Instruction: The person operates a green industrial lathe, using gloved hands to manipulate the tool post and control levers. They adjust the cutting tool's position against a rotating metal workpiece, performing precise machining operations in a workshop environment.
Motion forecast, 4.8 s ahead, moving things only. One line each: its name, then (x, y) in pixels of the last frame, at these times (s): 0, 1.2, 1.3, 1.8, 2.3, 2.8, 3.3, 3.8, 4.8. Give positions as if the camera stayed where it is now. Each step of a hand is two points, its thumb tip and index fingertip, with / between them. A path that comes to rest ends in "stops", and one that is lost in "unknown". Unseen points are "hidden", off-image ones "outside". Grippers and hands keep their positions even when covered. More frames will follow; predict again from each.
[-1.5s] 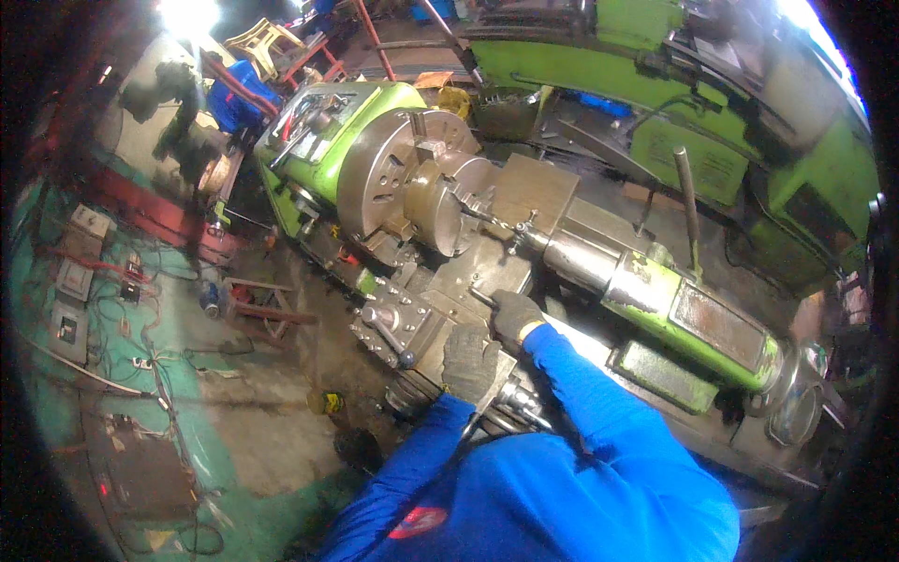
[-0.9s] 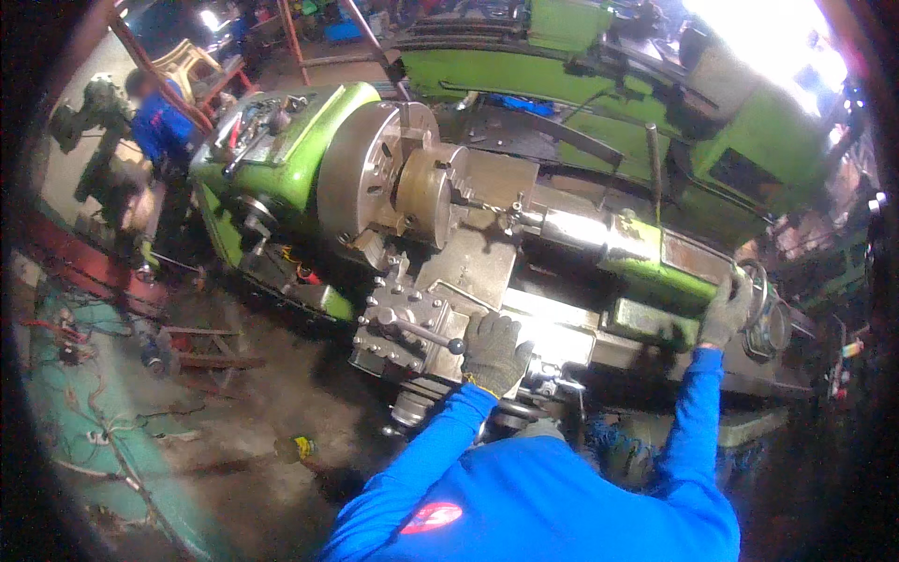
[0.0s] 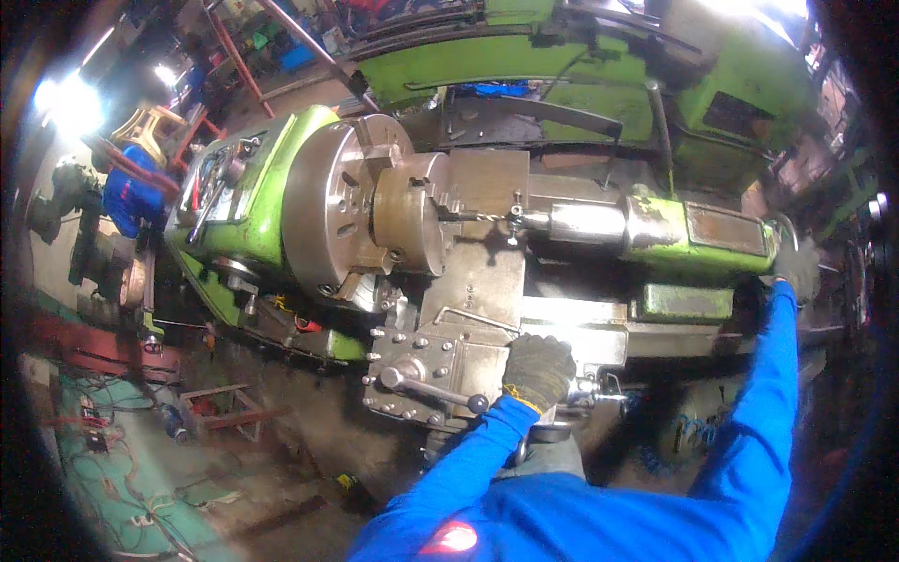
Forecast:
left hand: (561, 365)/(558, 362) (561, 357)/(555, 354) (538, 364)/(530, 348) (536, 368)/(521, 351) (536, 368)/(526, 356) (508, 246)/(504, 245) (501, 204)/(506, 215) (531, 378)/(515, 363) (526, 379)/(515, 367)
right hand: (787, 234)/(804, 242) (797, 247)/(799, 245) (802, 252)/(803, 250) (801, 248)/(802, 258) (799, 242)/(798, 243) (802, 246)/(800, 254) (802, 242)/(799, 256) (815, 236)/(794, 222) (805, 244)/(799, 246)

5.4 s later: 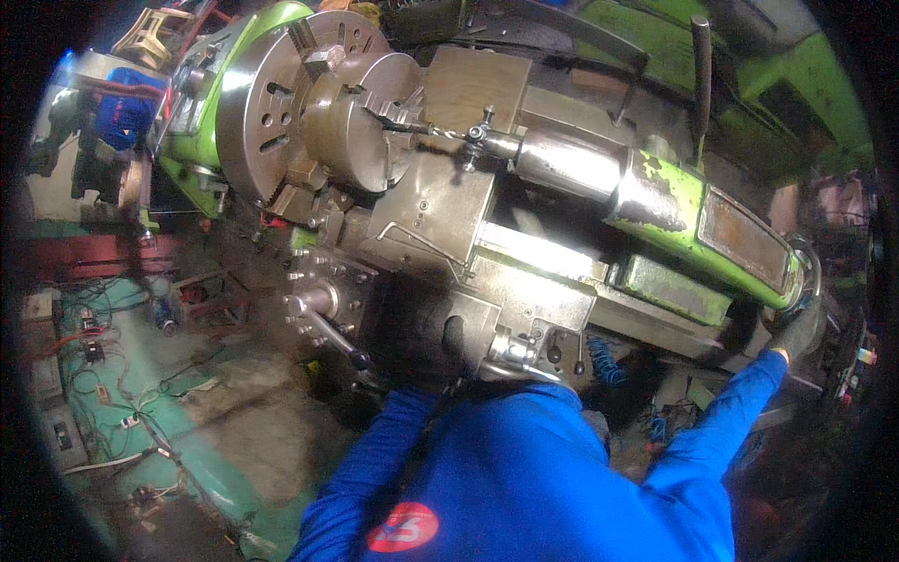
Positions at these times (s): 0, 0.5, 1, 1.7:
right hand: (818, 296)/(816, 293) (809, 302)/(813, 303) (806, 310)/(809, 309) (743, 325)/(760, 327)

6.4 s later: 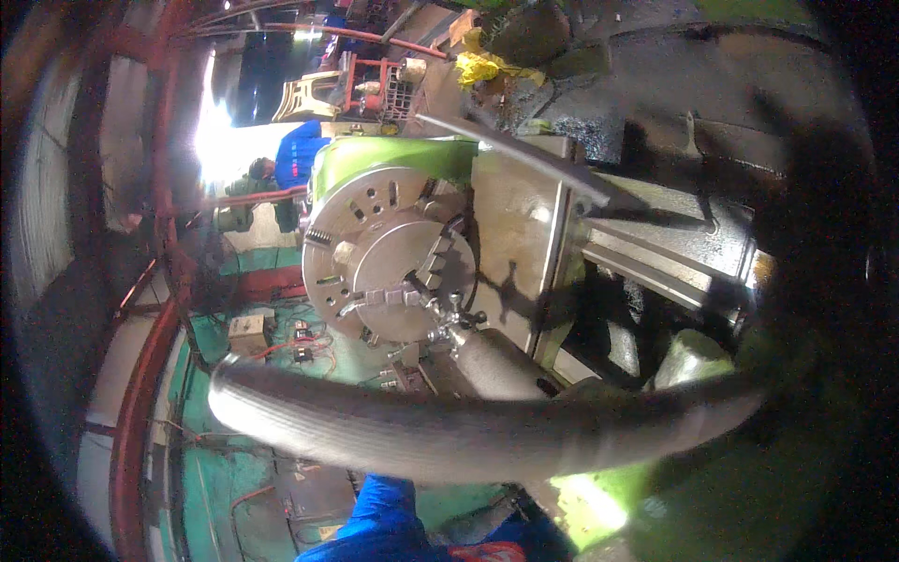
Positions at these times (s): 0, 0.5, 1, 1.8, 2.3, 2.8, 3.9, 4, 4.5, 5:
left hand: (374, 398)/(389, 393) (380, 381)/(398, 373) (394, 399)/(403, 401) (418, 389)/(420, 384) (409, 394)/(413, 390) (406, 390)/(413, 385) stops

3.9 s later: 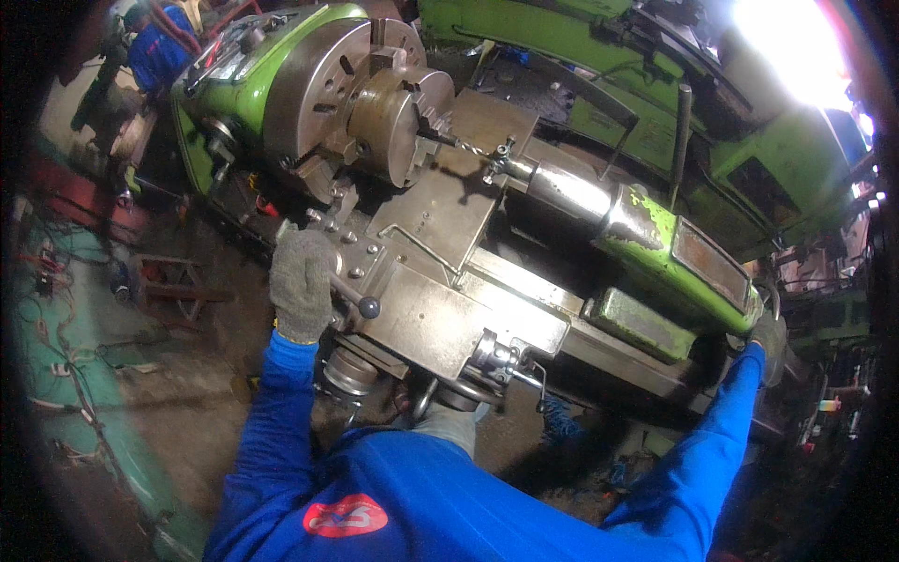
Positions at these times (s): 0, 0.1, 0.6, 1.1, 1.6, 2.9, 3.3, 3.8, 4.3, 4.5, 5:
L-shaped metal hex key: (420, 247) (420, 247) (420, 247) (420, 247) (420, 247) (420, 247) (420, 247) (409, 232) (434, 220) (442, 223) (466, 228)
left hand: (320, 257)/(325, 255) (321, 257)/(326, 254) (321, 256)/(323, 250) (320, 257)/(326, 254) (318, 257)/(322, 248) (318, 259)/(324, 257) (322, 267)/(324, 266) (334, 253)/(335, 249) (339, 248)/(355, 250) (345, 254)/(346, 248) (332, 254)/(332, 248)
right hand: (768, 308)/(773, 317) (769, 308)/(775, 316) (770, 308)/(774, 318) (771, 309)/(775, 319) (770, 309)/(775, 320) (776, 320)/(780, 329) (480, 261)/(481, 256) (422, 241)/(431, 240) (436, 238)/(454, 235) (443, 237)/(461, 233) (470, 244)/(469, 240)

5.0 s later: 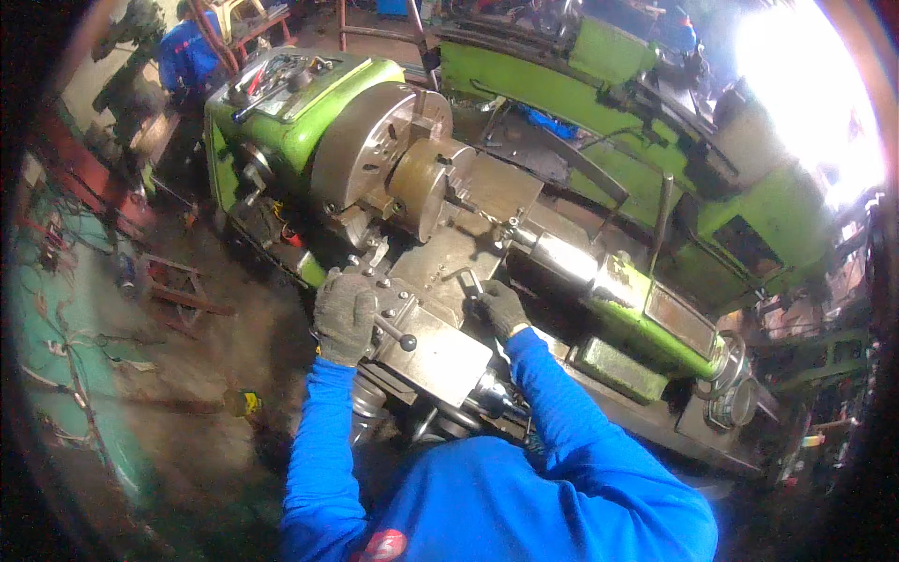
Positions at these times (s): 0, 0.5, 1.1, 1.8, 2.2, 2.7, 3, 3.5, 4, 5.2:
L-shaped metal hex key: (475, 281) (513, 326) (518, 323) (465, 284) (456, 267) (452, 262) (458, 281) (457, 294) (461, 295) (471, 286)
left hand: (368, 294)/(365, 288) (498, 342)/(495, 324) (492, 349)/(482, 332) (480, 346)/(470, 328) (482, 348)/(472, 329) (478, 350)/(469, 332) (479, 351)/(470, 333) (477, 350)/(468, 333) (475, 348)/(466, 335) (473, 322)/(463, 308)
right hand: (476, 295)/(475, 291) (525, 348)/(513, 343) (515, 324)/(503, 323) (472, 270)/(474, 267) (465, 258)/(470, 260) (463, 253)/(470, 248) (465, 278)/(459, 268) (464, 273)/(460, 262) (464, 273)/(463, 267) (487, 255)/(480, 263)

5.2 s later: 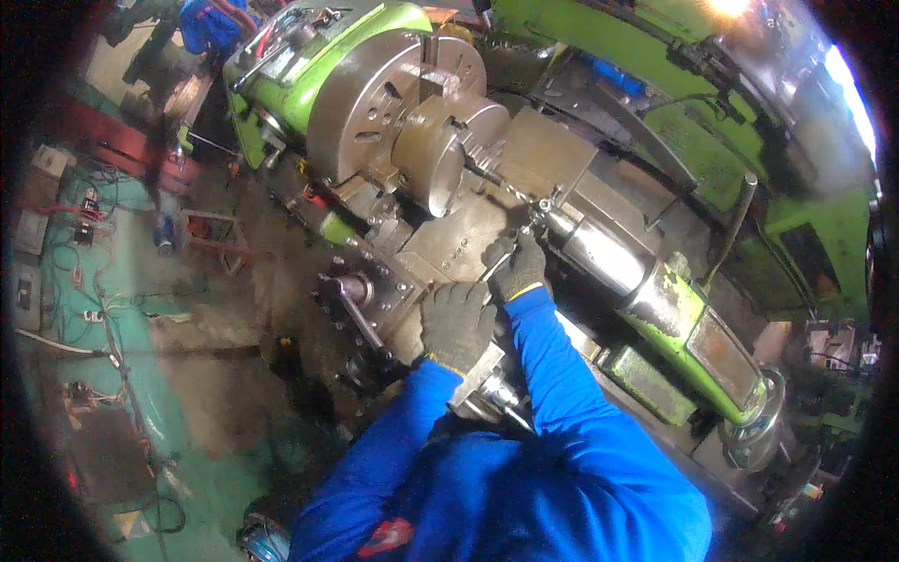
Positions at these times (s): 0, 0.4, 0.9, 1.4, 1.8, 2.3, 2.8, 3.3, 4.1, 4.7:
L-shaped metal hex key: (497, 266) (507, 256) (496, 234) (486, 215) (496, 221) (516, 248) (538, 230) (571, 202) (571, 184) (591, 177)
left hand: (491, 310)/(482, 292) (483, 283)/(481, 281) (476, 267)/(474, 260) (473, 270)/(470, 264) (481, 278)/(477, 274) (485, 275)/(484, 263) (529, 209)/(533, 209) (557, 211)/(566, 214) (552, 223)/(546, 221) (561, 212)/(538, 188)
right hand: (523, 227)/(513, 237) (526, 232)/(513, 233) (527, 221)/(516, 229) (481, 216)/(492, 210) (510, 216)/(521, 214) (564, 237)/(557, 230) (635, 310)/(618, 311) (578, 213)/(569, 198) (583, 204)/(577, 190) (602, 168)/(595, 142)

